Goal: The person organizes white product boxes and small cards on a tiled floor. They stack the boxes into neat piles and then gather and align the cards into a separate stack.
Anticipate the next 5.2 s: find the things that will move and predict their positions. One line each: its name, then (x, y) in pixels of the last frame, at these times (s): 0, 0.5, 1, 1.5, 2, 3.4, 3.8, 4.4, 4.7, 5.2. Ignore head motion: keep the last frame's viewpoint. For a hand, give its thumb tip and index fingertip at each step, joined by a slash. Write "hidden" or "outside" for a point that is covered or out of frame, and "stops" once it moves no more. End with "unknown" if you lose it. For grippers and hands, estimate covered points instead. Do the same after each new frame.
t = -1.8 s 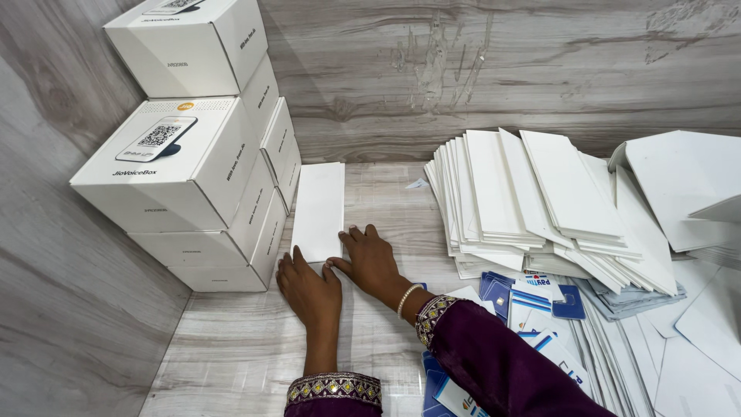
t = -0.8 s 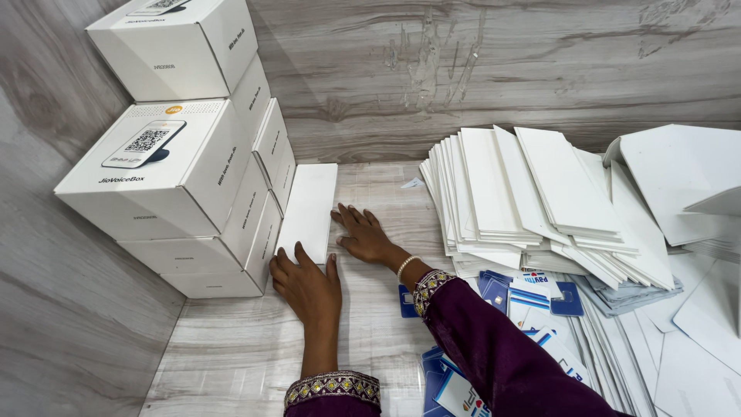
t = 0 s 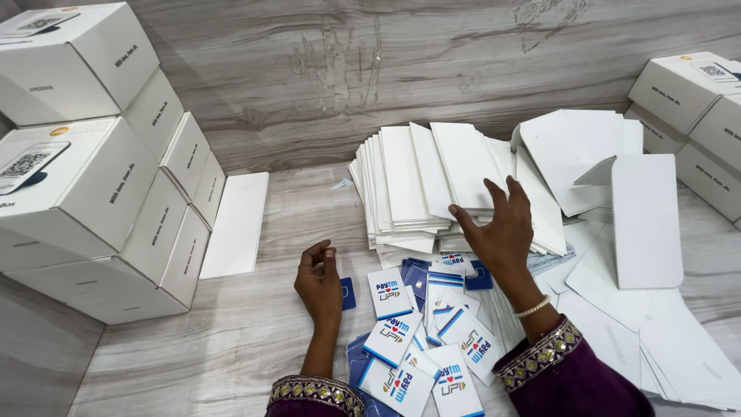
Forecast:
bunch of white envelopes: (469, 167) (470, 170) (386, 204) (340, 245) (352, 251) (311, 190) (241, 224) (233, 225) (230, 220) (237, 224)
left hand: (331, 249)/(330, 242) (351, 253)/(352, 247) (337, 254)/(358, 240) (350, 265)/(336, 245) (356, 267)/(348, 247) (334, 260)/(295, 229) (229, 271)/(199, 260) (238, 279)/(209, 261) (234, 279)/(199, 267) (253, 278)/(217, 261)
right hand: (452, 208)/(485, 183) (459, 216)/(479, 199) (422, 252)/(409, 232) (444, 222)/(479, 185) (461, 219)/(462, 201) (359, 257)/(360, 228) (267, 258)/(275, 241) (243, 280)/(258, 237) (237, 276)/(258, 229) (274, 295)/(280, 260)

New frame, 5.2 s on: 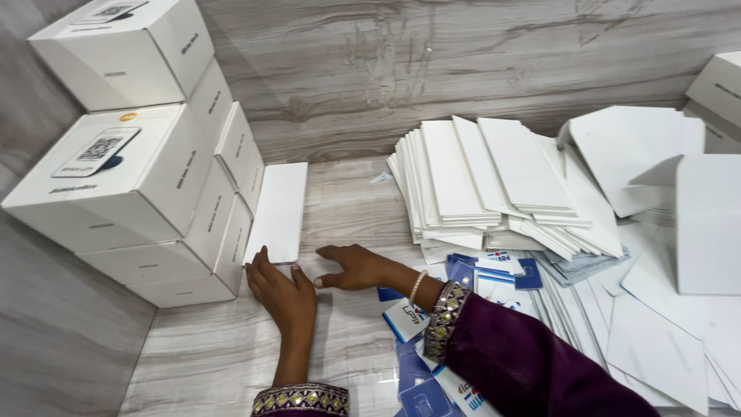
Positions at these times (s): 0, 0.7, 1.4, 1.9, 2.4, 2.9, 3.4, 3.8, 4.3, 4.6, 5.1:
bunch of white envelopes: (521, 163) (521, 163) (416, 217) (411, 241) (432, 263) (417, 258) (409, 258) (399, 255) (399, 253) (400, 251) (394, 164)
left hand: (296, 267)/(263, 249) (373, 244)/(365, 232) (382, 245)/(388, 226) (420, 262)/(405, 245) (432, 263)/(416, 244) (415, 262)/(404, 245) (399, 253)/(389, 238) (402, 257)/(381, 250) (410, 262)/(387, 247) (399, 250)/(383, 243) (397, 227)/(360, 201)
right hand: (317, 284)/(320, 250) (500, 208)/(537, 186) (441, 282)/(452, 233) (467, 239)/(484, 207) (477, 247)/(461, 227) (513, 212)/(546, 191) (504, 221)/(500, 203) (474, 231)/(483, 202) (501, 218)/(496, 204) (439, 286)/(433, 265) (430, 238)/(436, 203)

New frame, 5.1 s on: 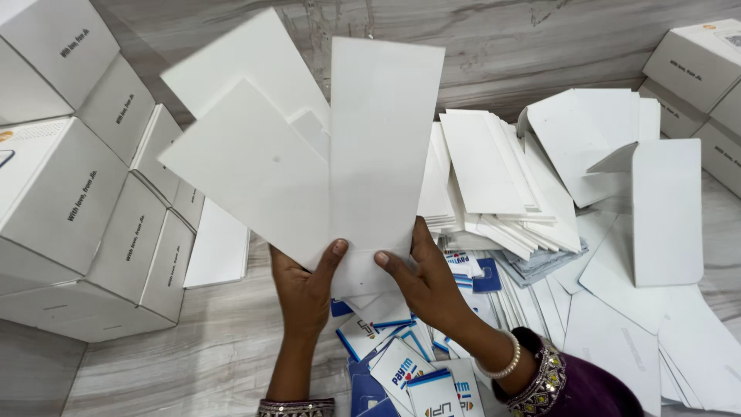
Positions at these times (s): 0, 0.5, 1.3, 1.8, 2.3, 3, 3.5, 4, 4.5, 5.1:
bunch of white envelopes: (336, 174) (303, 184) (248, 216) (225, 220) (222, 226) stops
bunch of white envelopes: hidden (412, 172) (412, 172) (412, 172) (412, 172) (412, 172) (412, 172) (412, 172) (397, 195) (341, 244)
left hand: (343, 243)/(305, 213) (317, 242)/(267, 200) (242, 266)/(209, 237) (236, 281)/(205, 265) (236, 288)/(206, 270) (466, 373)/(458, 334) (490, 389)/(502, 365) (361, 268)/(368, 251) (338, 258)/(352, 240) (337, 278)/(324, 244)
right hand: (378, 255)/(388, 213) (346, 249)/(362, 205) (265, 274)/(272, 237) (244, 280)/(257, 233) (246, 283)/(261, 225) (493, 181)/(488, 170) (482, 202)/(498, 180) (410, 250)/(418, 206) (408, 260)/(399, 229) (419, 239)/(421, 211)

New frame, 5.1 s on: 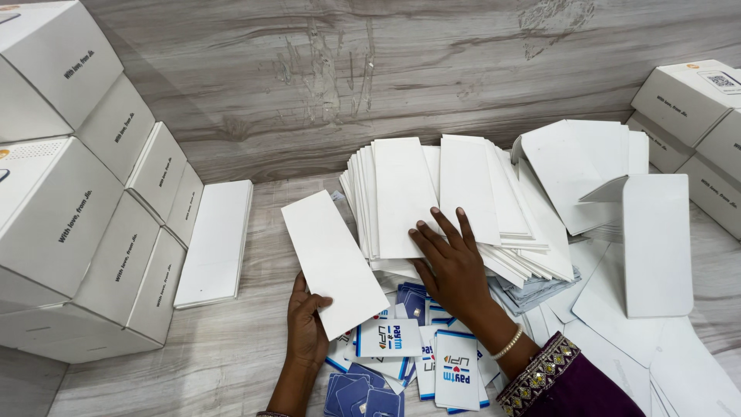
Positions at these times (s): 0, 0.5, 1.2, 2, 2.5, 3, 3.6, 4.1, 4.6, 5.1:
bunch of white envelopes: (333, 264) (324, 275) (323, 277) (321, 275) (276, 226) (311, 193) (226, 237) (212, 237) (210, 243) (211, 243)
left hand: (329, 299)/(317, 263) (331, 291)/(321, 274) (299, 284)/(310, 278) (299, 288)/(318, 283) (311, 276)/(289, 252) (313, 251)/(280, 219) (228, 272)/(199, 251) (240, 276)/(217, 257) (252, 286)/(226, 261) (350, 264)/(341, 245)
right hand: (412, 260)/(413, 232) (398, 275)/(414, 225) (386, 294)/(393, 239) (345, 356)/(338, 309) (368, 290)/(371, 242) (340, 263)/(346, 230) (254, 278)/(276, 236) (251, 305)/(250, 248) (243, 305)/(254, 244) (389, 261)/(404, 217)

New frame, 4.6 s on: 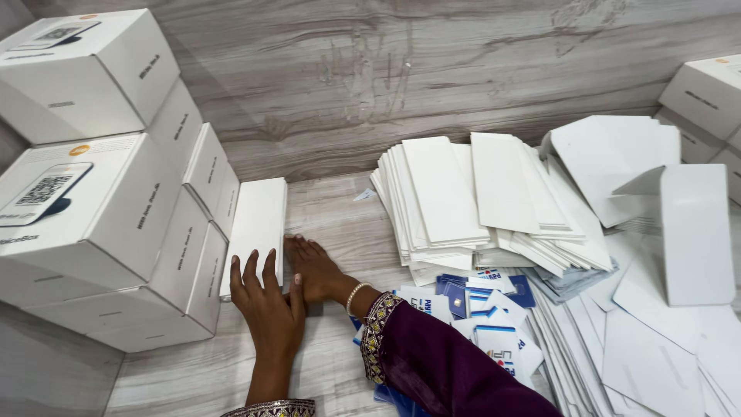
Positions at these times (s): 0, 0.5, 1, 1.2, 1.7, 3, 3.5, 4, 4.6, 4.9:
bunch of white envelopes: (441, 190) (441, 190) (434, 201) (388, 235) (378, 250) (373, 255) (361, 255) (375, 252) (373, 267) (361, 246)
left hand: (298, 276)/(272, 252) (391, 253)/(380, 236) (376, 256)/(376, 243) (365, 256)/(366, 243) (366, 268)/(352, 242) (345, 256)/(352, 246) (356, 266)/(347, 248) (338, 253)/(346, 251) (347, 253)/(351, 253) (356, 253)/(341, 238)
right hand: (282, 297)/(289, 239) (428, 250)/(441, 207) (435, 260)/(435, 226) (416, 300)/(412, 254) (435, 247)/(446, 214) (420, 282)/(419, 235) (427, 270)/(432, 236) (415, 315)/(403, 261) (404, 292)/(398, 266) (403, 290)/(401, 247)

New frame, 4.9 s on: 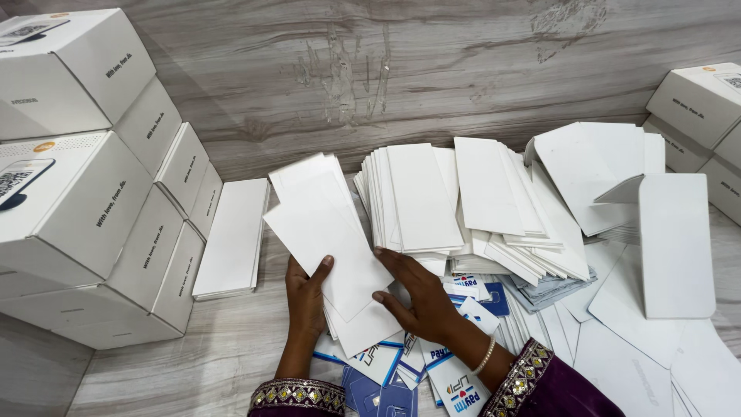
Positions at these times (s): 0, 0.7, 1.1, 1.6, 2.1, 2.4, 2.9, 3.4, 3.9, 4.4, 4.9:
bunch of white envelopes: (335, 251) (336, 226) (242, 248) (230, 235) stops
left hand: (331, 258)/(318, 243) (348, 272)/(318, 247) (231, 277)/(207, 261) (242, 280)/(200, 272) (257, 286)/(208, 289) (251, 284)/(197, 290) (243, 294)/(194, 293) (253, 293)/(202, 291) (255, 302)/(209, 298) (371, 277)/(370, 261) (365, 281)/(368, 269)
right hand: (374, 297)/(374, 254) (371, 290)/(380, 235) (257, 274)/(272, 245) (254, 289)/(267, 238) (243, 300)/(266, 231) (246, 299)/(271, 231) (253, 296)/(269, 231) (266, 292)/(253, 244) (347, 261)/(344, 234) (424, 265)/(426, 231) (424, 255)/(426, 227)

